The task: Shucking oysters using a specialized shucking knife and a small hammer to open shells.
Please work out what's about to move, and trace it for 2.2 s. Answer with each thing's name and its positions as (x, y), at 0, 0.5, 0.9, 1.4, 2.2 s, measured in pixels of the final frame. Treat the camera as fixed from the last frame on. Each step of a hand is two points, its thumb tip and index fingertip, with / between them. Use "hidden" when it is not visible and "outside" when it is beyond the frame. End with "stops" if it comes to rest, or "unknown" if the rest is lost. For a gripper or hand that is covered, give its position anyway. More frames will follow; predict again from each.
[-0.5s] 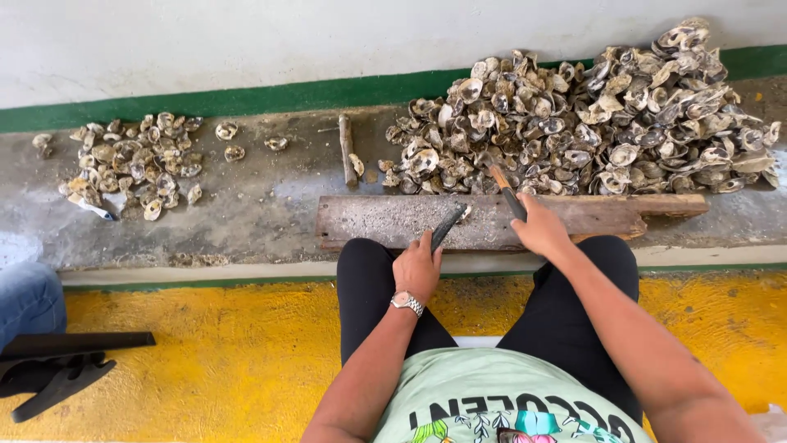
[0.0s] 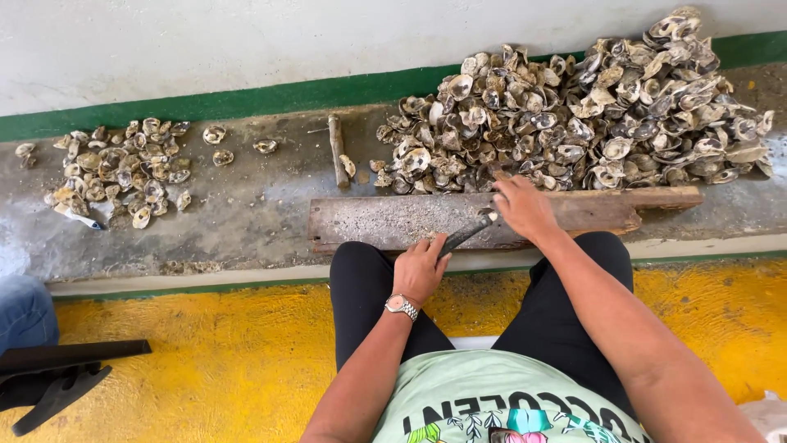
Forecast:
dark shucking knife: (462, 235) (459, 231) (449, 226) (449, 229) (425, 223)
left hand: (448, 256)/(444, 236) (447, 251)/(440, 232) (444, 246)/(433, 229) (450, 250)/(444, 240) (431, 242)/(424, 235)
right hand: (497, 196)/(497, 188) (489, 211)/(486, 206) (488, 212)/(487, 203) (486, 207)/(484, 199) (484, 213)/(482, 199)

